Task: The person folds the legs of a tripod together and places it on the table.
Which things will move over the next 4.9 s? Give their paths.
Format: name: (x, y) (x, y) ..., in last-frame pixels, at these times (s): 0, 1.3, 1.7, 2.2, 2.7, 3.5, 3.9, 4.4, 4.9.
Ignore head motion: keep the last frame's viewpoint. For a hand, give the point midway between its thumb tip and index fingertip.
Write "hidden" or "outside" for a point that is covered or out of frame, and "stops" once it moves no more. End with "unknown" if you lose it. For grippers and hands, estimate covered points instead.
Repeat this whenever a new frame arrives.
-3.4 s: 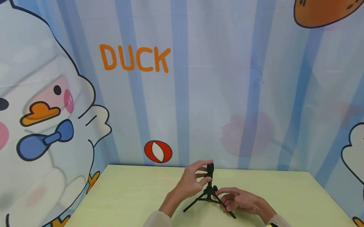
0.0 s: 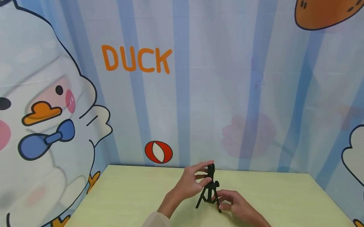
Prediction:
right hand: (213, 194) (212, 195) (212, 194) (210, 195) (215, 186) (212, 191) (210, 196) stops

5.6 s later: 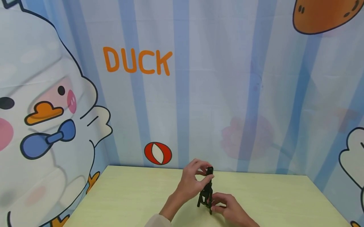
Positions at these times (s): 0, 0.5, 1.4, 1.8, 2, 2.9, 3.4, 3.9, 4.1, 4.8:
right hand: (206, 197) (208, 193) (209, 191) (209, 197) (209, 198) (207, 197) (209, 189) (208, 196) stops

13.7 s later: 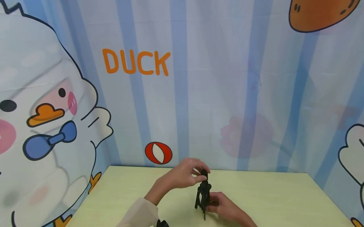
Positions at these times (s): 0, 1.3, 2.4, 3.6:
black mini tripod: (204, 191) (204, 188) (205, 193) (203, 201)
left hand: (205, 172) (197, 170) (182, 187) (181, 195)
right hand: (200, 198) (204, 193) (218, 189) (217, 195)

